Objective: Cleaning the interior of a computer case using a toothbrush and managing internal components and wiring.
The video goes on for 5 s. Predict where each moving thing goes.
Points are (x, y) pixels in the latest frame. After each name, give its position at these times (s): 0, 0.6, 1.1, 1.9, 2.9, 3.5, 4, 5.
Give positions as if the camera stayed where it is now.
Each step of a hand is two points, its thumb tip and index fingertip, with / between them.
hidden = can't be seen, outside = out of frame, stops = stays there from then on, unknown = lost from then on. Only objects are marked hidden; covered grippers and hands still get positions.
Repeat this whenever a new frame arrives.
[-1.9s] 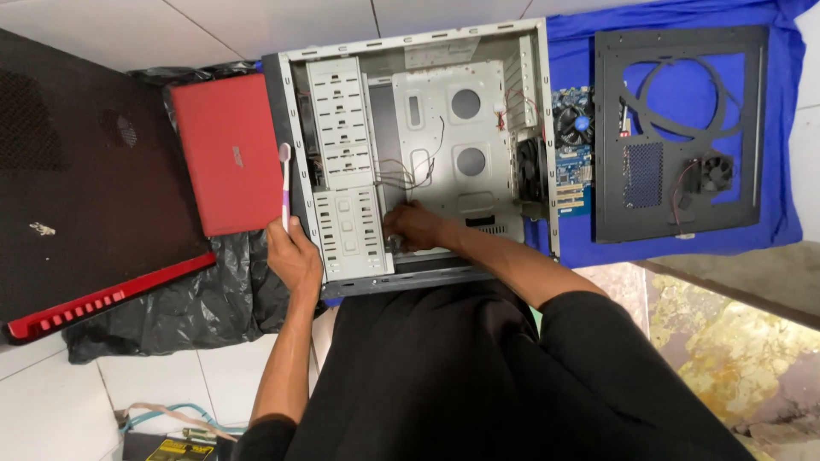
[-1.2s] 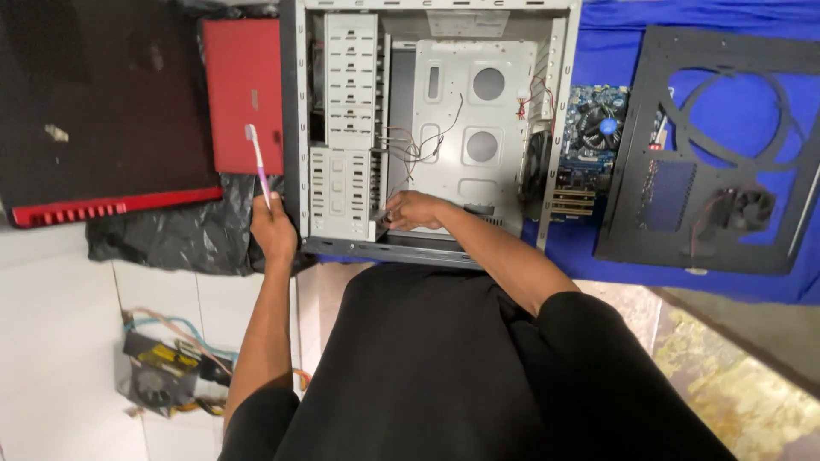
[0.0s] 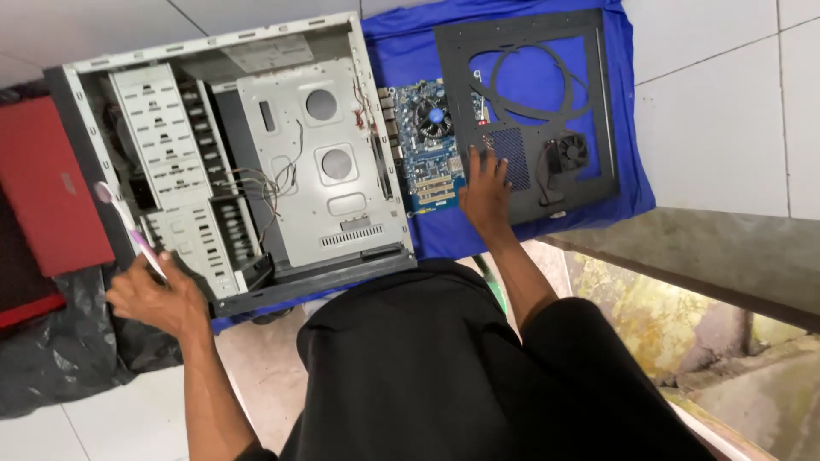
purple and white toothbrush: (133, 234) (383, 128) (487, 132) (354, 219) (152, 267) (125, 270) hidden hidden
black case side panel with fan: (529, 118) (601, 99) (598, 79) (548, 118) (350, 205) stops
stars-and-stripes screwdriver: (482, 109) (482, 109) (477, 134) (395, 231) (219, 274) (181, 288) (180, 290) (82, 341)
left hand: (165, 252)/(154, 257) (398, 176)/(390, 160) (482, 165)/(471, 154) (400, 271)/(383, 262) (161, 287)/(162, 286) (120, 289)/(112, 283) (133, 278)/(120, 267) (146, 307)/(136, 288)
right hand: (468, 192)/(476, 149) (578, 180)/(583, 145) (570, 181)/(582, 161) (473, 192)/(492, 170) (214, 278)/(218, 242) (174, 295)/(171, 266) (174, 296)/(171, 270) (87, 339)/(53, 326)

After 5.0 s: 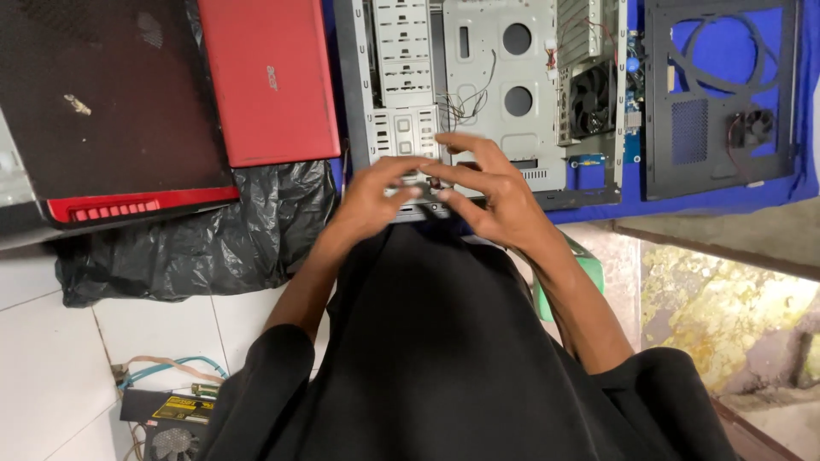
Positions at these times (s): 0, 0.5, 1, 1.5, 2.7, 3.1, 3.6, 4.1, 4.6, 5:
stars-and-stripes screwdriver: (433, 187) (432, 174) (433, 172) (439, 168) (447, 177) (445, 181) (444, 176) (435, 180) (438, 177) (495, 175)
left hand: (418, 187)/(426, 164) (437, 187)/(438, 164) (443, 189)/(444, 164) (421, 182)/(429, 177) (414, 181)/(433, 174) (437, 197)/(446, 171) (435, 191)/(438, 168) (422, 182)/(440, 165) (425, 173)/(427, 174) (429, 185)/(428, 177)
right hand: (439, 186)/(427, 164) (434, 179)/(428, 159) (436, 181)/(430, 161) (441, 178)/(438, 168) (451, 184)/(443, 165) (439, 190)/(440, 171) (445, 187)/(433, 171) (432, 192)/(429, 174) (432, 192)/(428, 173) (500, 171)/(516, 145)

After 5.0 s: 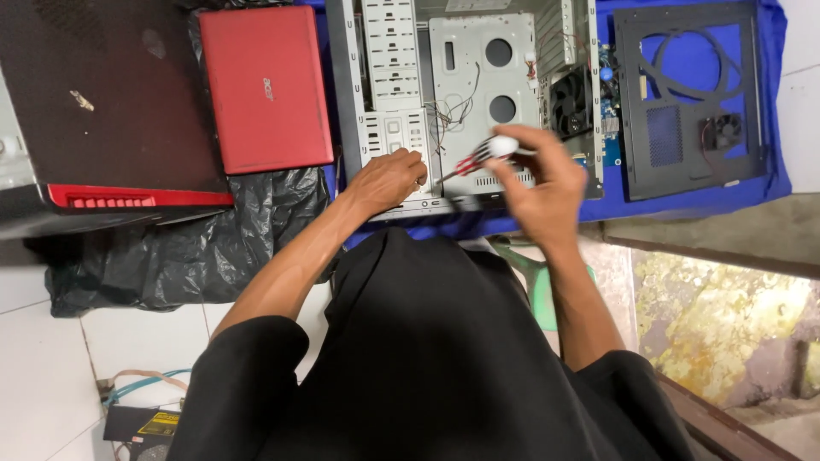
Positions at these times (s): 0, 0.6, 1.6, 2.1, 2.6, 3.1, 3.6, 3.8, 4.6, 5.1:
stars-and-stripes screwdriver: (477, 160) (521, 161) (483, 162) (482, 159) (501, 155) (519, 139) (511, 140) stops
right hand: (481, 156)/(494, 130) (535, 159)/(556, 137) (495, 160)/(511, 138) (493, 160)/(509, 138) (527, 144)/(547, 123) (546, 133)/(569, 114) (529, 131)/(547, 109) stops

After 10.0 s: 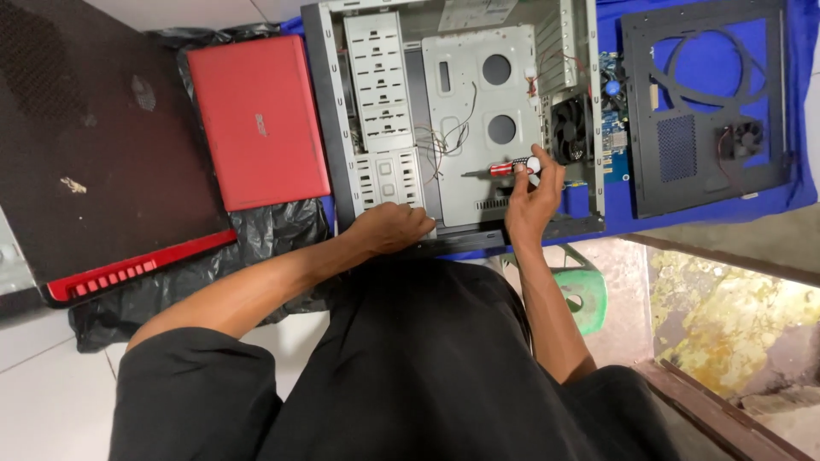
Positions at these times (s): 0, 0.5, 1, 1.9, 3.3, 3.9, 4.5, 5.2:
stars-and-stripes screwdriver: (504, 169) (506, 171) (503, 171) (506, 172) (369, 254) (354, 266) (344, 286) (366, 291)
left hand: (412, 220)/(414, 224) (411, 217)/(415, 220) (416, 222)/(410, 218) (419, 214)/(415, 213) (333, 234)/(345, 239) (338, 241)/(345, 230) (341, 238)/(352, 241) (332, 255)/(335, 235)
right hand: (520, 164)/(533, 145) (523, 167)/(538, 147) (525, 167)/(537, 148) (523, 167)/(538, 149) (369, 255)/(366, 232) (344, 276)/(331, 256) (340, 292)/(330, 270) (356, 290)/(335, 275)

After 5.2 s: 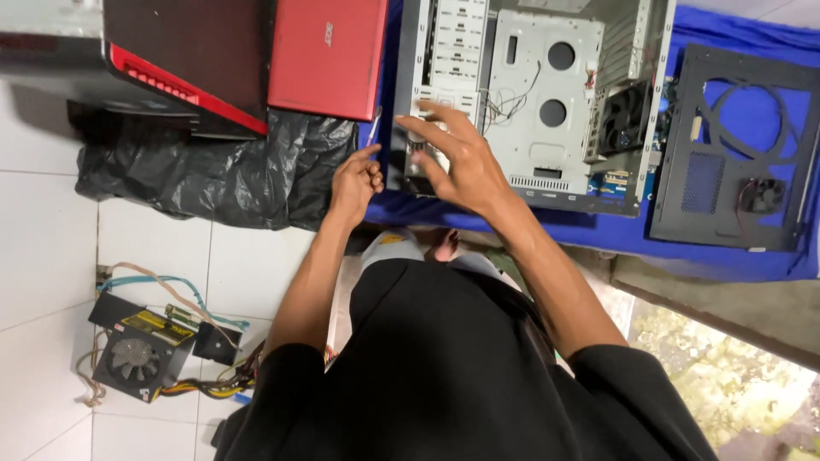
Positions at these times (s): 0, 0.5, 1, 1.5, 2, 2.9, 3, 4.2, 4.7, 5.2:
stars-and-stripes screwdriver: (418, 154) (412, 141) (432, 139) (429, 134) (410, 141) (418, 146) stops
left hand: (367, 161)/(376, 146) (338, 116)/(330, 108) (357, 91)/(346, 81) (345, 114)/(342, 109) (381, 174)/(386, 155) (380, 179)/(390, 149) (380, 179)/(389, 149) (428, 164)/(422, 144) (424, 159)/(427, 139) (419, 159)/(430, 139)
right hand: (406, 152)/(398, 122) (410, 141)/(414, 119) (419, 138)/(428, 120) (425, 139)/(425, 112) (398, 144)/(391, 122) (412, 149)/(409, 126) (419, 143)/(410, 125) (416, 147)/(418, 133) (415, 149)/(412, 122) (419, 150)/(410, 120)

